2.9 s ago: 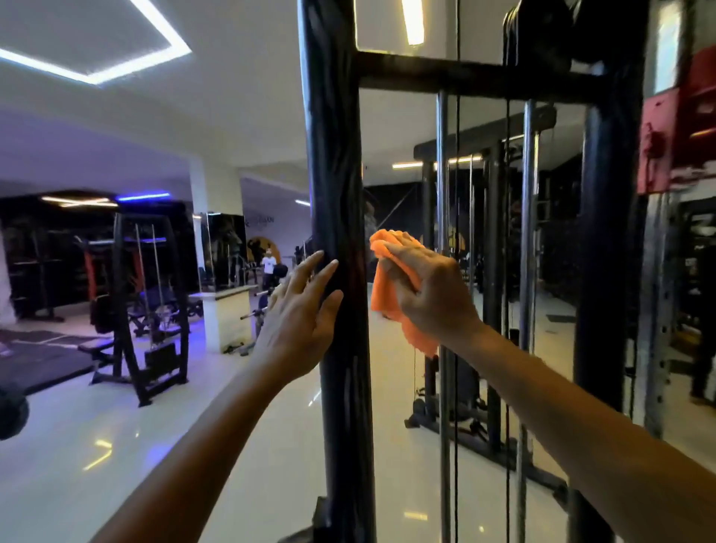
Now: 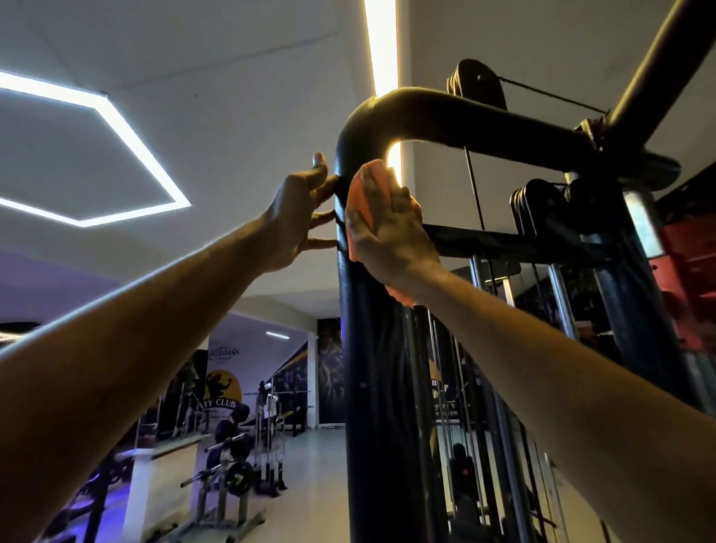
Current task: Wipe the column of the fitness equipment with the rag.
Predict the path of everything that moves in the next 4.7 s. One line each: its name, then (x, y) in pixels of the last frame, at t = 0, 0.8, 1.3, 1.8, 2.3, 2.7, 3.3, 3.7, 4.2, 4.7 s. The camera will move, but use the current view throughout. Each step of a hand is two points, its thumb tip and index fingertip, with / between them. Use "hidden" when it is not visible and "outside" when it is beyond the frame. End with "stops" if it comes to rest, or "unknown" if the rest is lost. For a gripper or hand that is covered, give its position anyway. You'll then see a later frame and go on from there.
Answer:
orange cleaning rag: hidden hidden (378, 315) (378, 344) (385, 377) (387, 407) (394, 454) (393, 481) (394, 493) (397, 518)

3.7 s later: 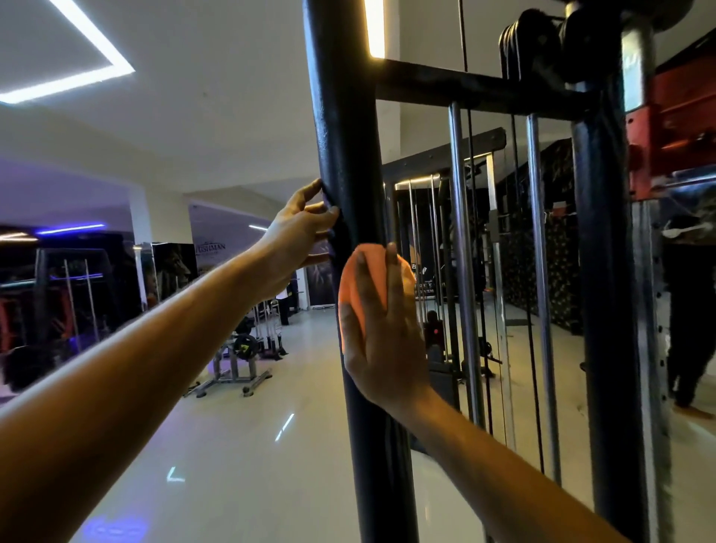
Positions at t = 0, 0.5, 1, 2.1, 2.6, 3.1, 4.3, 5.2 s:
orange cleaning rag: (370, 289) (371, 296) (373, 312) (383, 396) (386, 432) (390, 470) outside (396, 526)
left hand: (338, 217)/(324, 184) (328, 212)/(328, 194) (331, 225)/(330, 202) (342, 312)/(334, 284) (348, 359)/(341, 328) (348, 385)/(342, 354) (360, 472)/(354, 441) (366, 507)/(357, 478)
right hand: (345, 304)/(366, 254) (343, 315)/(362, 265) (348, 328)/(368, 280) (364, 410)/(387, 361) (362, 447)/(383, 400) (362, 490)/(384, 442) outside/(400, 523) outside/(402, 494)

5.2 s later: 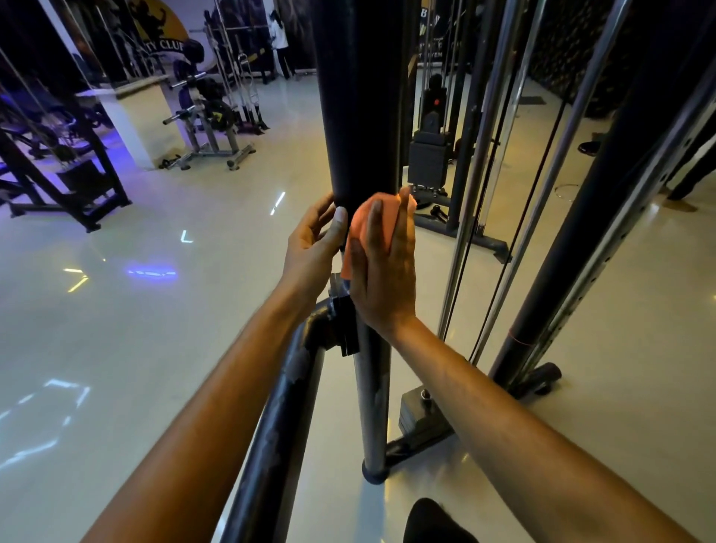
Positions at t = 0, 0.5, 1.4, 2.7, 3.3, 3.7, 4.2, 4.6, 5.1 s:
orange cleaning rag: (376, 227) (377, 277) (380, 327) (386, 312) (384, 360) (384, 382) (388, 401) (386, 411) (383, 413)
left hand: (345, 213)/(337, 193) (347, 244)/(340, 221) (351, 288)/(337, 258) (354, 337)/(339, 344) (359, 339)/(352, 336) (358, 351)/(359, 349) (362, 378)/(366, 368) (367, 387)/(370, 373) (365, 386)/(367, 371)
right hand: (348, 242)/(386, 197) (351, 292)/(385, 252) (364, 348)/(379, 307) (365, 342)/(392, 301) (374, 378)/(382, 343) (372, 396)/(379, 367) (374, 411)/(386, 389) (375, 420)/(384, 400) (373, 422)/(381, 403)

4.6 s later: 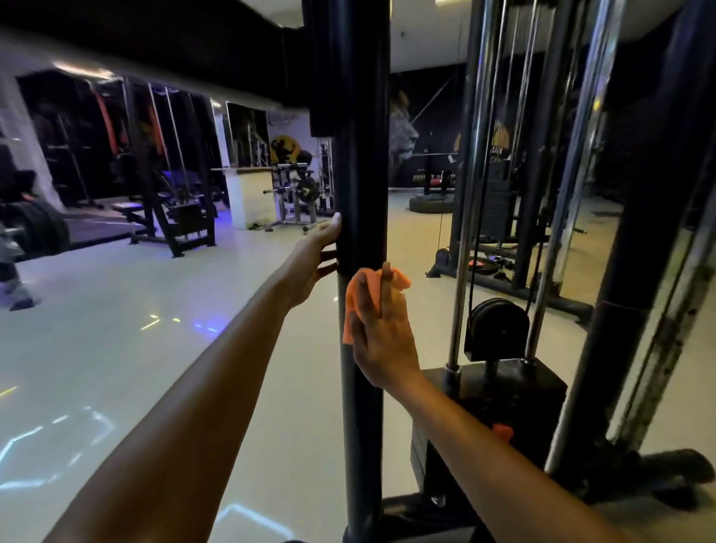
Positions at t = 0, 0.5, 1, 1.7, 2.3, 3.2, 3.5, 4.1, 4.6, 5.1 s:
orange cleaning rag: (370, 298) (368, 314) (366, 341) (368, 380) (365, 381) (367, 444) (365, 438) (366, 484) (368, 502) (371, 517)
left hand: (341, 219)/(355, 228) (341, 230)/(352, 226) (335, 265)/(344, 255) (343, 332)/(354, 325) (342, 350)/(356, 348) (340, 387)/(354, 385) (340, 411)/(355, 415) (342, 432)/(352, 423) (347, 472)/(356, 463) (346, 477)/(356, 469)
right hand: (351, 315)/(369, 272) (351, 331)/(367, 290) (349, 359)/(367, 318) (347, 395)/(366, 364) (347, 394)/(372, 367) (354, 456)/(368, 420) (352, 451)/(370, 421) (354, 496)/(368, 466) (354, 516)/(370, 487) (361, 533)/(372, 498)

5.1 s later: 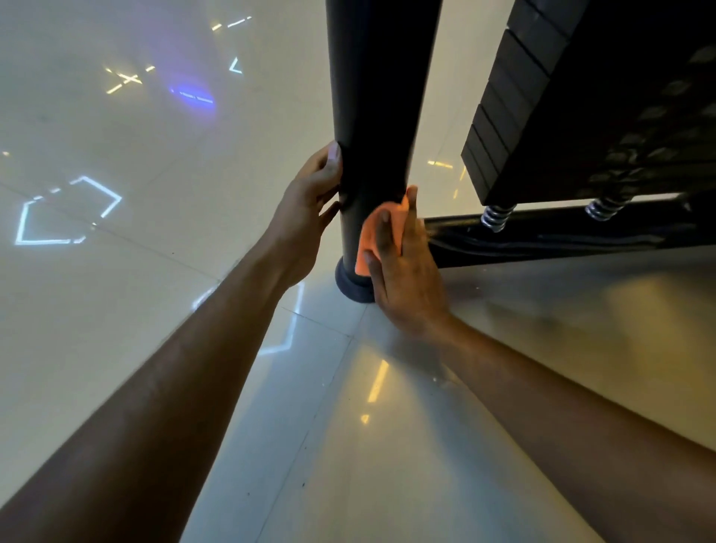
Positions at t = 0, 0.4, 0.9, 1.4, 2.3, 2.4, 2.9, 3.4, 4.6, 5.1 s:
orange cleaning rag: (381, 232) (380, 225) (391, 241) (410, 242) (444, 245) (439, 243) (441, 242) (535, 295) (510, 240) (518, 241)
left hand: (337, 154)/(357, 148) (344, 184)/(356, 178) (357, 216)/(348, 194) (359, 222)/(348, 201) (379, 236)/(343, 206) (382, 235)/(346, 205) (378, 249)/(350, 227) (483, 286)/(457, 310) (459, 234)/(468, 216) (438, 218)/(448, 211)
right hand: (363, 255)/(386, 202) (358, 249)/(393, 197) (372, 254)/(413, 203) (398, 266)/(409, 214) (436, 252)/(444, 212) (429, 248)/(441, 209) (433, 264)/(435, 219) (531, 283)/(531, 246) (496, 256)/(525, 221) (496, 262)/(531, 220)

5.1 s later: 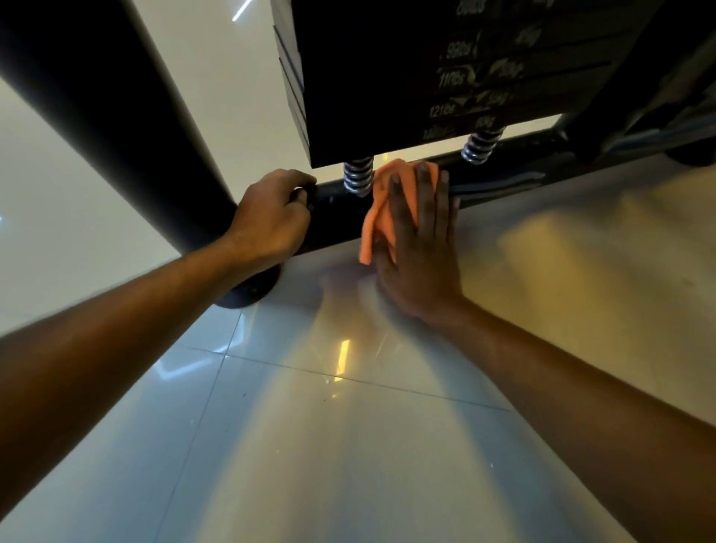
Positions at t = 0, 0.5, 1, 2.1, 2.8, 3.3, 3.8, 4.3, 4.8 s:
orange cleaning rag: (395, 205) (380, 200) (400, 194) (398, 190) (503, 239) (543, 186) (508, 170) (519, 168) (544, 154)
left hand: (295, 193)/(310, 181) (301, 187)/(310, 179) (352, 204)/(342, 178) (362, 209)/(341, 179) (463, 258)/(447, 207) (466, 213)/(460, 170) (461, 185)/(451, 150) (452, 178)/(450, 146) (467, 184)/(452, 147)
right hand: (377, 233)/(404, 177) (354, 213)/(392, 167) (393, 216)/(403, 166) (387, 207)/(394, 163) (505, 236)/(494, 189) (531, 197)/(537, 158) (488, 192)/(509, 149) (499, 189)/(522, 151) (529, 172)/(552, 137)

